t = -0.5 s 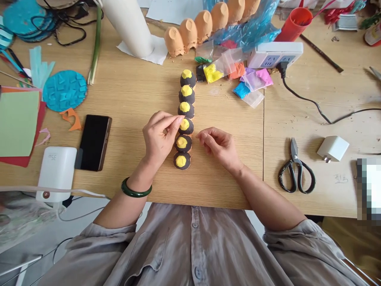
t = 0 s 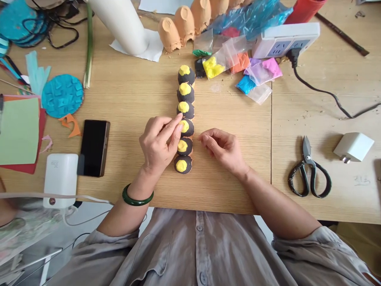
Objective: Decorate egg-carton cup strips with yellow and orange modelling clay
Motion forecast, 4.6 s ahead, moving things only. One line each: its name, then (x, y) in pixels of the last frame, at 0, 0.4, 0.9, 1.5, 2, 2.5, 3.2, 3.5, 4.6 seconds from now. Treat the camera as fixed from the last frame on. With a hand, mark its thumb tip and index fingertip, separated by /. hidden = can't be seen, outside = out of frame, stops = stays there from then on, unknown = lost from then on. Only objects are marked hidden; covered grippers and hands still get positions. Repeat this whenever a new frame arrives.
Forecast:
egg-carton strip with black and yellow clay: (185, 118) (185, 118) (185, 118) (185, 118) (188, 115) (209, 118) (206, 120) (207, 118) (153, 102)
left hand: (180, 125)/(185, 114) (178, 126)/(182, 112) (186, 123)/(176, 109) (179, 121)/(172, 113) (191, 124)/(183, 115) (205, 132)/(204, 121) (201, 129)/(204, 125) (201, 132)/(202, 122) (144, 112)/(153, 108)
right hand: (197, 133)/(198, 142) (198, 133)/(199, 142) (199, 132)/(200, 142) (198, 133)/(199, 137) (200, 132)/(198, 127) (203, 131)/(205, 136) (200, 135)/(204, 139) (204, 133)/(204, 137) (190, 119)/(184, 96)

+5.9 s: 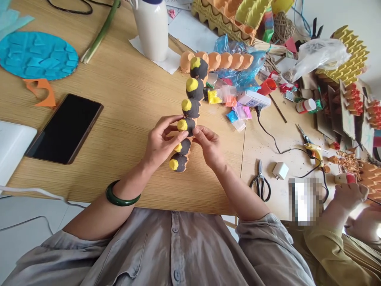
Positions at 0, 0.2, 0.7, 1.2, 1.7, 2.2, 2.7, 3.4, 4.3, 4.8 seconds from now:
egg-carton strip with black and yellow clay: (190, 117) (192, 122) (197, 128) (197, 130) (196, 133) (198, 130) (187, 134) stops
left hand: (192, 132)/(185, 118) (192, 132)/(186, 124) (193, 137)/(194, 129) (190, 138)/(194, 129) (188, 142)/(192, 133) (195, 136)/(193, 130) (187, 141)/(183, 135) (187, 145)/(189, 130) (182, 146)/(196, 133) (233, 154)/(243, 134)
right hand: (192, 127)/(187, 132) (191, 132)/(189, 137) (195, 139)/(191, 145) (195, 140)/(191, 145) (191, 145)/(188, 152) (196, 141)/(191, 147) (217, 128)/(205, 133) (213, 130)/(202, 135) (212, 131)/(201, 135) unknown

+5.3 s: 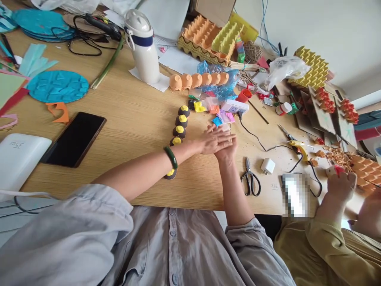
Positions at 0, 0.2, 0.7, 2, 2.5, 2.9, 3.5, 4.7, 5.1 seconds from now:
clear bag of yellow clay: (201, 106) (201, 106) (202, 107) (198, 125) (203, 130) (203, 131) (193, 128) (201, 136) (198, 134)
left hand: (225, 142)/(230, 135) (210, 126)/(217, 120) (174, 120)/(180, 116) (209, 133)/(206, 134) (203, 131)/(203, 135) (202, 132)/(201, 138) (199, 138)/(200, 144) (199, 138)/(209, 121) (196, 137)/(206, 117)
right hand: (236, 131)/(220, 126) (232, 127)/(222, 125) (210, 106)/(213, 103) (204, 137)/(203, 123) (203, 138)/(202, 129) (205, 136)/(201, 134) (204, 137)/(200, 136) (213, 132)/(205, 130) (200, 136)/(197, 128)

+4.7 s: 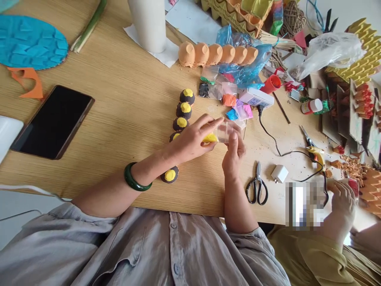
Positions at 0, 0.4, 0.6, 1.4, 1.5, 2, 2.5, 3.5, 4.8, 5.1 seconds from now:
clear bag of yellow clay: (214, 137) (210, 133) (209, 132) (207, 133) (206, 133) (201, 132) (203, 132) (195, 121) stops
left hand: (210, 136)/(226, 117) (205, 134)/(223, 112) (205, 135)/(223, 111) (211, 110)/(208, 123) (211, 111)/(209, 123) (203, 113)/(206, 118) (205, 113)/(206, 121) (196, 98)/(192, 107) (196, 102)/(198, 110) (195, 100)/(196, 108)
right hand: (229, 133)/(219, 128) (213, 137)/(210, 125) (212, 136)/(209, 131) (219, 140)/(206, 134) (215, 139)/(207, 134) (198, 145)/(195, 135) (203, 141)/(201, 140) (220, 129)/(213, 131) (218, 125)/(213, 139) (215, 127)/(209, 131)

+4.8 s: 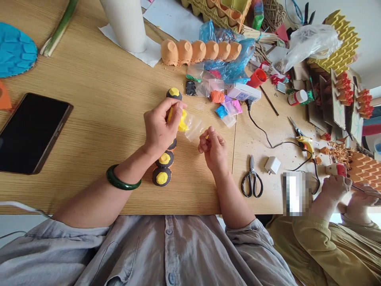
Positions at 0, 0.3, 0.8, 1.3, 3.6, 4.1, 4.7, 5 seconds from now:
clear bag of yellow clay: (185, 122) (184, 121) (183, 121) (187, 122) hidden (209, 86) stops
small piece of yellow clay: (207, 136) (202, 130) (200, 132) hidden hidden hidden hidden hidden
left hand: (181, 100)/(185, 109) (180, 99)/(183, 107) (181, 96)/(183, 108) (183, 102)/(186, 109) (155, 109)/(162, 107) (159, 108)/(164, 110) (163, 110)/(167, 111) (173, 129)/(167, 108)
right hand: (207, 122)/(204, 137) (204, 125)/(199, 129) (199, 129)/(200, 132) (193, 133)/(190, 140) unknown

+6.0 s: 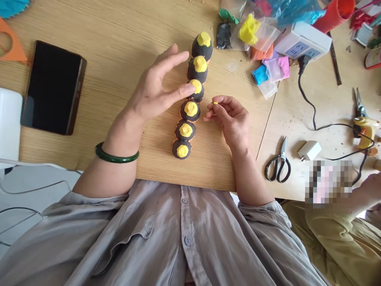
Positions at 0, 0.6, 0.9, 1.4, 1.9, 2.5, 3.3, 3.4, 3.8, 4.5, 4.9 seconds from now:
egg-carton strip with black and yellow clay: (192, 100) (192, 100) (192, 100) (192, 100) (210, 99) (211, 88) (194, 69) (196, 70) (197, 74) (207, 67) (214, 65)
small piece of yellow clay: (215, 103) (216, 104) (213, 103) hidden hidden hidden hidden hidden (200, 116) (210, 113) (213, 114)
left hand: (193, 92)/(185, 56) (202, 113)/(200, 77) (196, 139)/(207, 74) (198, 99)/(184, 71) (213, 97)/(197, 74) (220, 104)/(208, 77) (205, 85)/(194, 61) (207, 88)/(196, 62) (212, 89)/(196, 63) (211, 109)/(210, 56) (216, 113)/(214, 53)
right hand: (212, 98)/(214, 101) (212, 95)/(214, 101) (213, 97)/(212, 103) (209, 104)/(208, 109) (232, 96)/(226, 97) (234, 94)/(229, 95) (200, 121)/(196, 118) (199, 122)/(195, 121) (199, 120)/(195, 120) (206, 114)/(207, 113) (209, 115)/(209, 114)

